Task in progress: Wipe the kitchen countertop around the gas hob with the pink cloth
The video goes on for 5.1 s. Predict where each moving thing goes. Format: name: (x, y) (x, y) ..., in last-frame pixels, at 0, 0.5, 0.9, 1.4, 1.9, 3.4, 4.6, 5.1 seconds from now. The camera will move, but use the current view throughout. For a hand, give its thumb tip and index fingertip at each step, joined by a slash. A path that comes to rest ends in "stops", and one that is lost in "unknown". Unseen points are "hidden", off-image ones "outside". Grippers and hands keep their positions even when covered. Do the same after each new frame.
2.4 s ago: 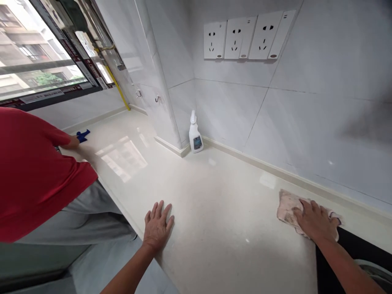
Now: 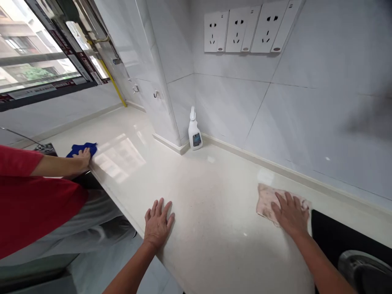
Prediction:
pink cloth: (282, 208) (264, 244) (258, 248) (258, 248) (258, 248) (280, 202) hidden (260, 265)
left hand: (170, 214)/(169, 204) (169, 213)/(169, 202) (168, 213)/(168, 202) (168, 211)/(167, 201) (173, 213)/(172, 202) (291, 224)/(290, 211) unknown
right hand: (274, 202)/(276, 195) (259, 244)/(256, 229) (307, 241)/(305, 228) (305, 237)/(315, 229) (307, 236)/(313, 228) (312, 239)/(313, 229) (314, 241)/(315, 231) (314, 241)/(317, 232)

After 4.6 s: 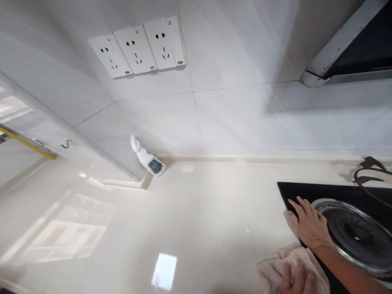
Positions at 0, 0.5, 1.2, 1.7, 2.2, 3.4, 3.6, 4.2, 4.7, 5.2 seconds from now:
pink cloth: hidden (265, 268) (164, 258) (252, 269) (142, 278) (217, 184) (196, 180) (158, 205) (154, 259) (210, 215)

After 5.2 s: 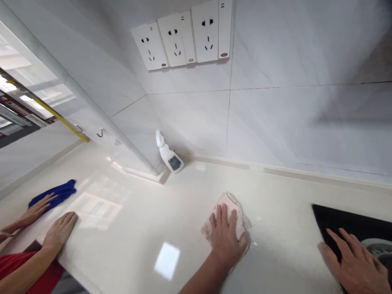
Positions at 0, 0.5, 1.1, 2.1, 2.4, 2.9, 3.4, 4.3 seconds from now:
pink cloth: (227, 224) (205, 196) (155, 261) (233, 259) (202, 281) (156, 268) (172, 203) (258, 254)
left hand: (241, 234)/(235, 212) (216, 198)/(210, 184) (168, 259)/(160, 243) (252, 285)/(243, 251) outside/(211, 274) (168, 264)/(162, 247) (182, 197)/(173, 189) (279, 288)/(272, 250)

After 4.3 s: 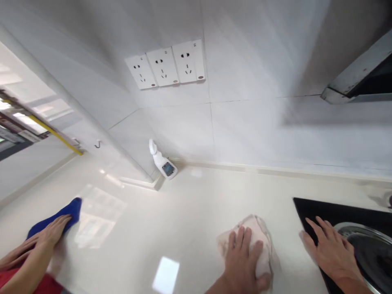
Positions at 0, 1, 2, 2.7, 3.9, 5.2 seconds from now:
pink cloth: (247, 249) (175, 224) (192, 263) (199, 205) (197, 269) (202, 240)
left hand: (267, 279)/(259, 244) (185, 217)/(177, 207) (202, 276)/(199, 250) (209, 202)/(201, 191) (211, 293)/(205, 262) (212, 241)/(207, 223)

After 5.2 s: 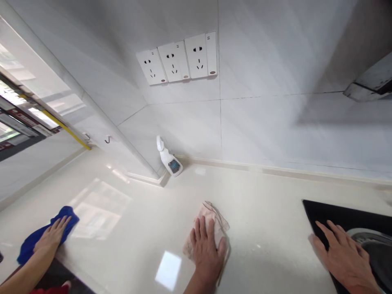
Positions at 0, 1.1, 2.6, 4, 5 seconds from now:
pink cloth: (207, 237) (229, 246) (228, 255) (263, 216) (203, 246)
left hand: (218, 238)/(212, 220) (245, 262)/(239, 238) (244, 273)/(237, 246) (283, 236)/(274, 218) (227, 250)/(218, 233)

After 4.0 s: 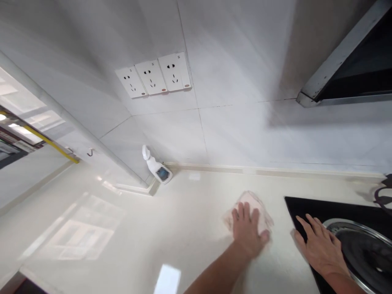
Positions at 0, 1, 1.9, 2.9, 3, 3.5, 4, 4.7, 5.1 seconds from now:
pink cloth: (249, 216) (192, 253) (240, 276) (281, 196) (283, 198) (299, 246) outside (284, 207) outside
left hand: (267, 234)/(258, 218) (216, 255)/(207, 239) (169, 268)/(165, 254) (170, 267)/(164, 254) (170, 267)/(164, 254) (171, 263)/(164, 251) (172, 261)/(164, 251) (175, 272)/(169, 258) (175, 271)/(169, 258)
right hand: (297, 231)/(298, 218) (296, 230)/(298, 217) (249, 263)/(245, 240) (285, 191)/(285, 186) (283, 194)/(283, 188) (295, 252)/(291, 238) outside/(313, 289) (272, 208)/(277, 196) outside/(217, 282)

